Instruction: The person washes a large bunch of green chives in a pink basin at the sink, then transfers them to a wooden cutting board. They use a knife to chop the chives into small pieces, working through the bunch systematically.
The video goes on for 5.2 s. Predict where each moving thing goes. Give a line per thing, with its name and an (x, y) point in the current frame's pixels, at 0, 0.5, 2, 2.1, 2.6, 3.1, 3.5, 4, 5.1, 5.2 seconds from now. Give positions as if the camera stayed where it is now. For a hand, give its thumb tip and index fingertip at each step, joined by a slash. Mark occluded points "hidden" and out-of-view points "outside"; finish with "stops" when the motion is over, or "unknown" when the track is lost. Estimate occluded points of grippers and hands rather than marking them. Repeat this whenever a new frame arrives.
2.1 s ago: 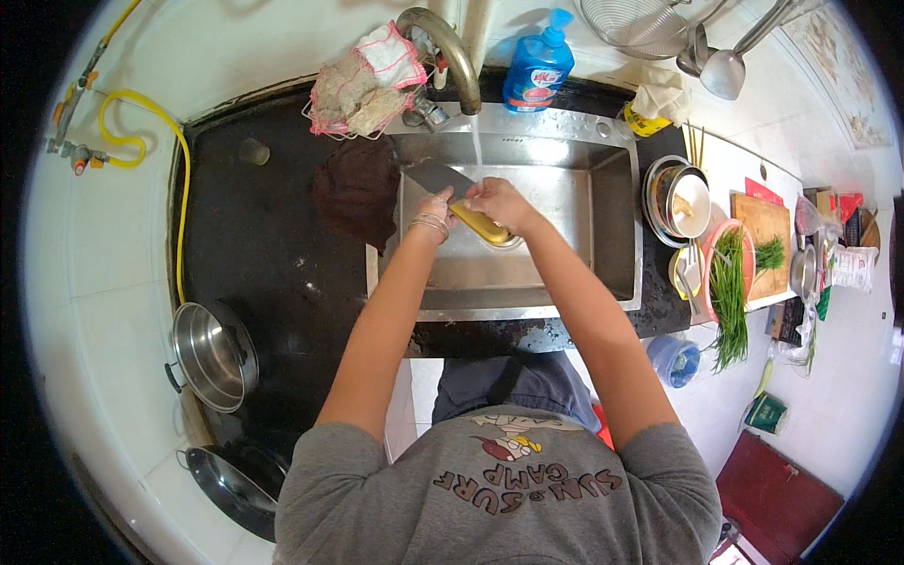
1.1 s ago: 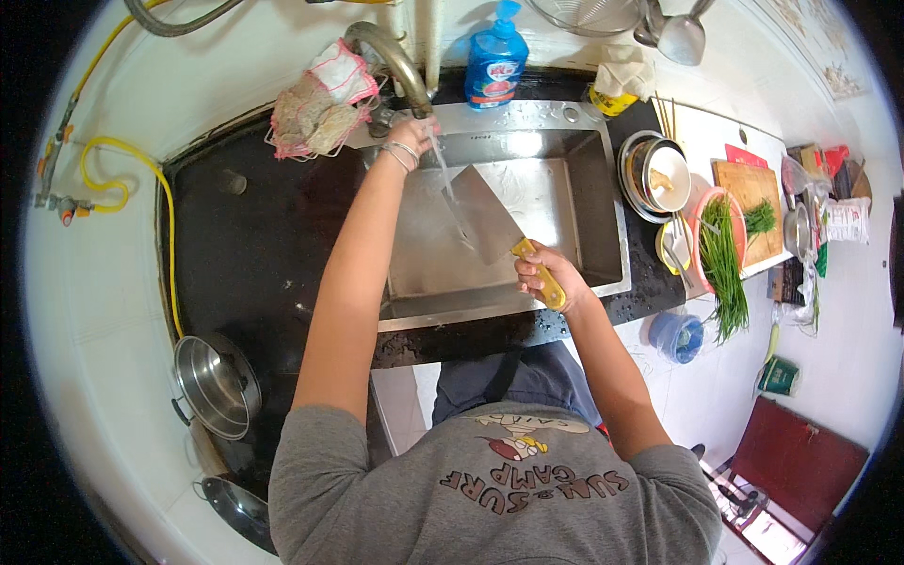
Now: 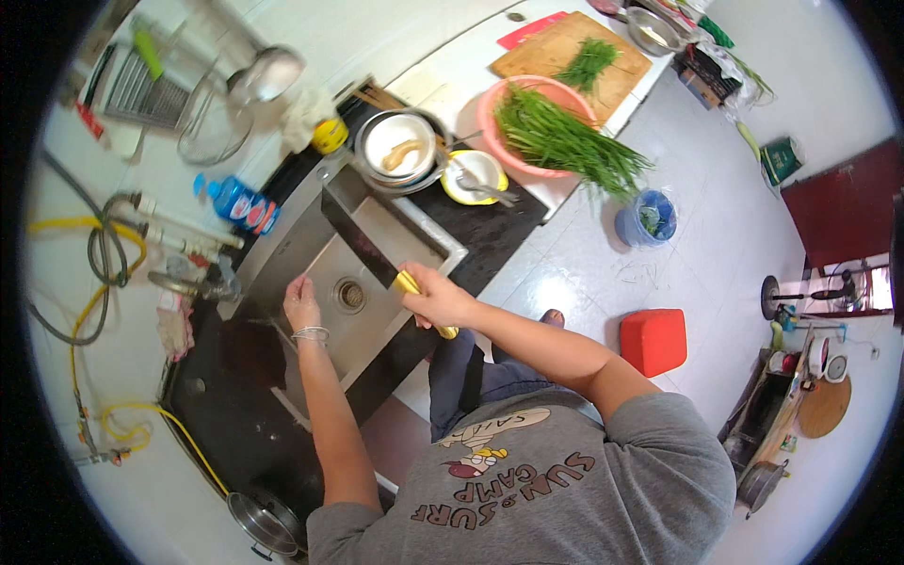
cleaver with yellow handle: (371, 251) (655, 113) (634, 45) (634, 46) (634, 48) (624, 51) (619, 51) (621, 45) (596, 63) (595, 64)
left hand: (305, 278)/(305, 276) (588, 133)/(578, 128) (606, 89)/(603, 89) (608, 87)/(605, 85) (606, 76)/(597, 64) (602, 72)/(582, 47) (602, 71)/(587, 50) (602, 70)/(588, 52) (590, 86)/(567, 65) (583, 82)/(567, 68)
right hand: (406, 300)/(401, 287) (660, 149)/(658, 144) (648, 60)/(645, 59) (648, 60)/(645, 60) (647, 64)/(643, 62) (641, 67)/(637, 65) (633, 61)/(634, 63) (636, 56)/(636, 57) (618, 74)/(620, 80) (615, 75)/(621, 83)

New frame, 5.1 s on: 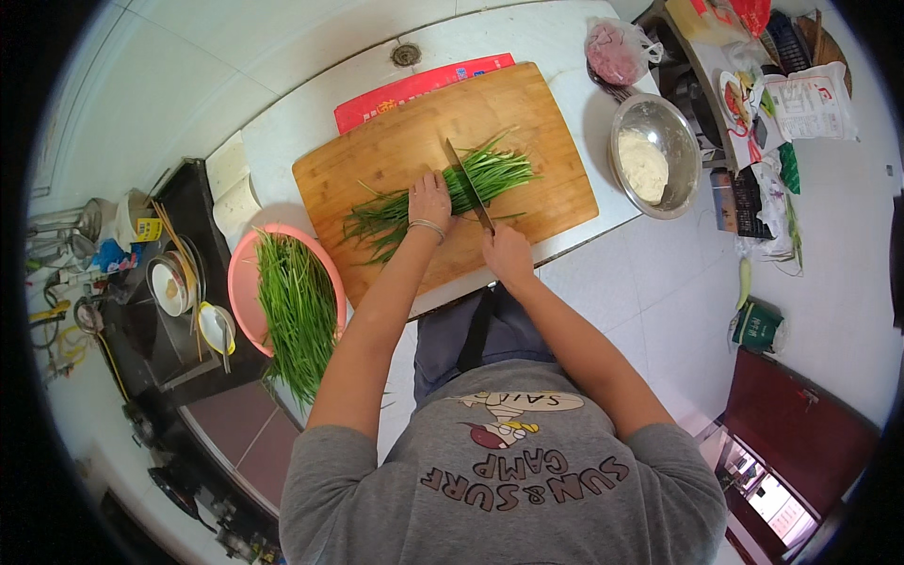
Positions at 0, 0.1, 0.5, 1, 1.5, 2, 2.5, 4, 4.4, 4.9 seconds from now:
cleaver with yellow handle: (472, 192) (471, 191) (464, 179) (452, 157) (501, 158) (469, 196) (468, 202) (521, 152) (508, 147) (514, 142)
bunch of green chives: (445, 195) (442, 196) (438, 194) (438, 196) (478, 175) (494, 180) (490, 178) stops
bunch of dark green chive tips: hidden hidden hidden hidden (399, 232) (400, 237) (409, 243) (353, 225) (355, 232) (355, 232)
left hand: (453, 215)/(434, 171) (448, 204)/(435, 174) (450, 200)/(444, 181) (452, 206)/(447, 193) (440, 205)/(438, 200) (439, 211)/(435, 201) (435, 223)/(426, 215) (380, 202)/(327, 189) (431, 189)/(382, 164) (498, 178)/(488, 198)
right hand: (487, 232)/(496, 236) (485, 229)/(497, 239) (477, 216)/(492, 234) (464, 191)/(477, 209) (506, 194)/(513, 216) (482, 235)/(497, 251) (477, 241)/(489, 253) (537, 184)/(542, 197) (524, 179)/(538, 194) (551, 155)/(561, 156)

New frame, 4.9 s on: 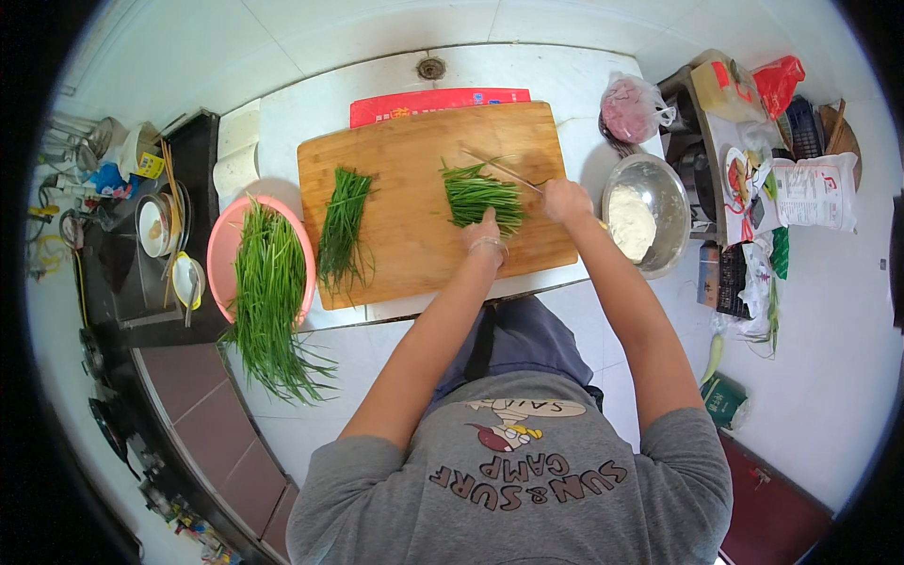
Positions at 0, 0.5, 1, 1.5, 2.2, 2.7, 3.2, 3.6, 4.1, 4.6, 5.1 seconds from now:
cleaver with yellow handle: (513, 175) (515, 211) (549, 227) (543, 230) (518, 209) (506, 204) (501, 204) (507, 223) (498, 217) (494, 205) (506, 190)
bunch of green chives: (482, 198) (475, 198) (472, 201) (467, 197) (472, 210) stops
left hand: (490, 206)/(475, 224) (477, 188)/(443, 201) (497, 197)/(439, 183) (474, 214)/(472, 171) (478, 217)/(488, 194) (478, 226)/(482, 188) (477, 213)/(479, 191) (485, 230)/(472, 187) (483, 228)/(474, 200) stops
right hand: (545, 195)/(554, 198) (536, 235)/(550, 247) (561, 254)/(569, 272) (550, 258)/(555, 282) (521, 243)/(525, 253) (516, 239)/(521, 248) (512, 240)/(516, 248) (510, 250)/(515, 260) (509, 249)/(515, 255) (513, 250)/(514, 250) (511, 224)/(512, 226)

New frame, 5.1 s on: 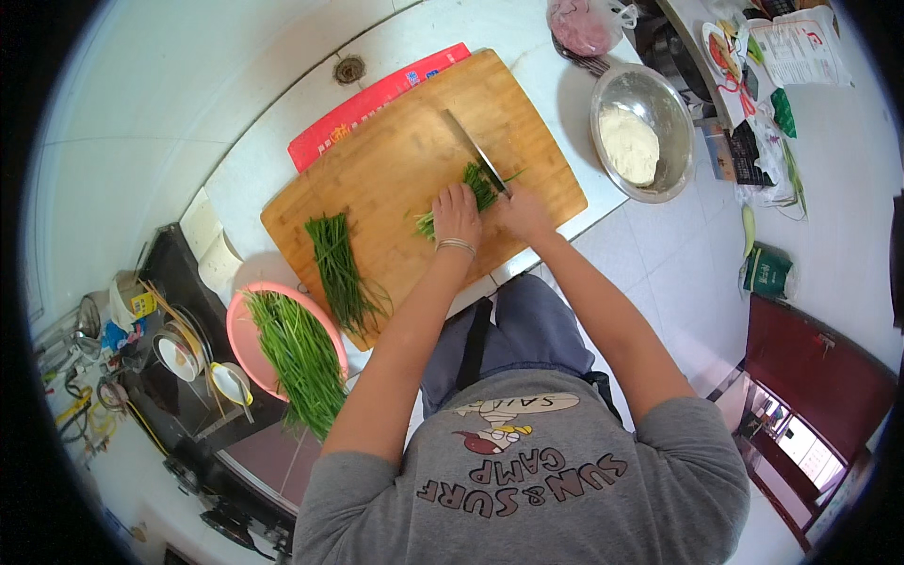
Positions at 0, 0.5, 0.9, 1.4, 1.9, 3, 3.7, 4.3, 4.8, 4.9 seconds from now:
cleaver with yellow handle: (483, 161) (480, 197) (476, 193) (471, 186) (478, 184) (475, 171) (500, 166) (495, 171) (486, 167) (486, 169)
left hand: (470, 206)/(461, 187) (473, 207)/(463, 189) (470, 202)/(462, 185) (473, 212)/(461, 189) (468, 207)/(459, 186) (496, 200)/(480, 180) (447, 206)/(442, 199) (443, 202)/(435, 202) (466, 195)/(446, 174) (476, 199)/(445, 170)
right hand: (503, 196)/(505, 195) (509, 229)/(517, 226) (512, 226)/(515, 223) (505, 223)/(506, 214) (514, 228)/(517, 227) (515, 218)/(521, 210) (528, 212)/(533, 213) (519, 214)/(523, 214) stops

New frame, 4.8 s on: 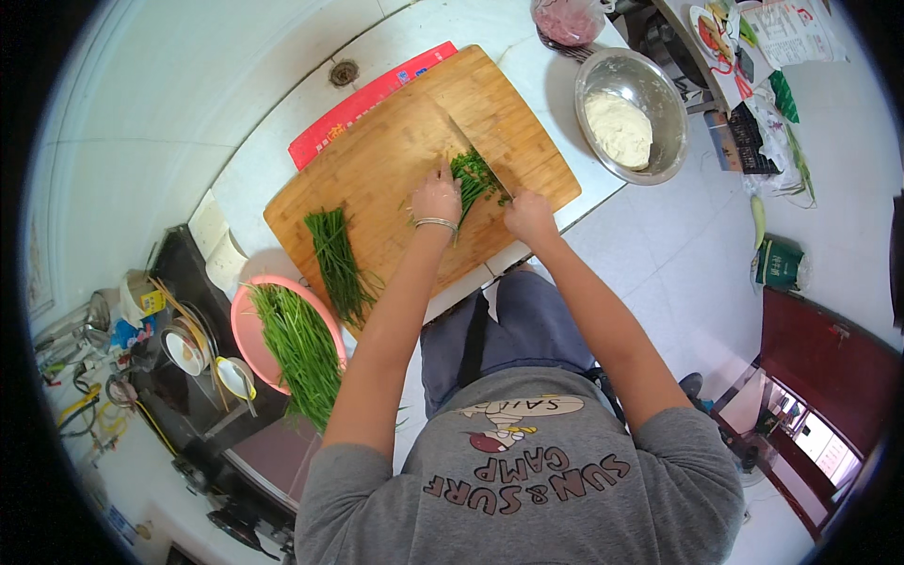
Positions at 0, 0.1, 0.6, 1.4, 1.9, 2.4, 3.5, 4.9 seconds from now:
cleaver with yellow handle: (479, 158) (479, 160) (476, 172) (465, 175) (478, 171) (472, 173) (470, 173) (461, 175)
left hand: (461, 185)/(441, 166) (471, 189)/(439, 162) (471, 203)/(447, 176) (467, 208)/(453, 184) stops

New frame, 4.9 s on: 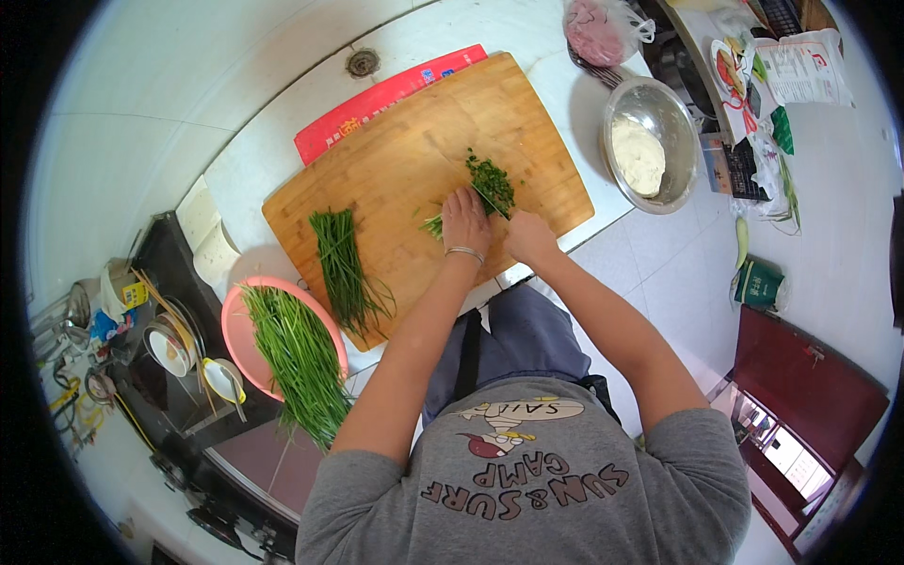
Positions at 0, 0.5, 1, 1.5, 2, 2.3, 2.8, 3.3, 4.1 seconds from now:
cleaver with yellow handle: (477, 185) (486, 164) (502, 175) (501, 180) (487, 188) (480, 186) (476, 186) (477, 173) (475, 183)
left hand: (483, 214)/(468, 189) (485, 211)/(467, 184) (500, 212)/(459, 174) (500, 214)/(459, 171) (495, 212)/(451, 173) (493, 213)/(449, 182) (482, 217)/(460, 193) stops
right hand: (514, 233)/(515, 227) (513, 205)/(516, 204) (523, 217)/(528, 214) (526, 222)/(529, 223) (514, 227)/(518, 225) (517, 228)/(519, 224) (515, 232)/(518, 228) (505, 211)/(513, 211) (513, 229)/(516, 228)

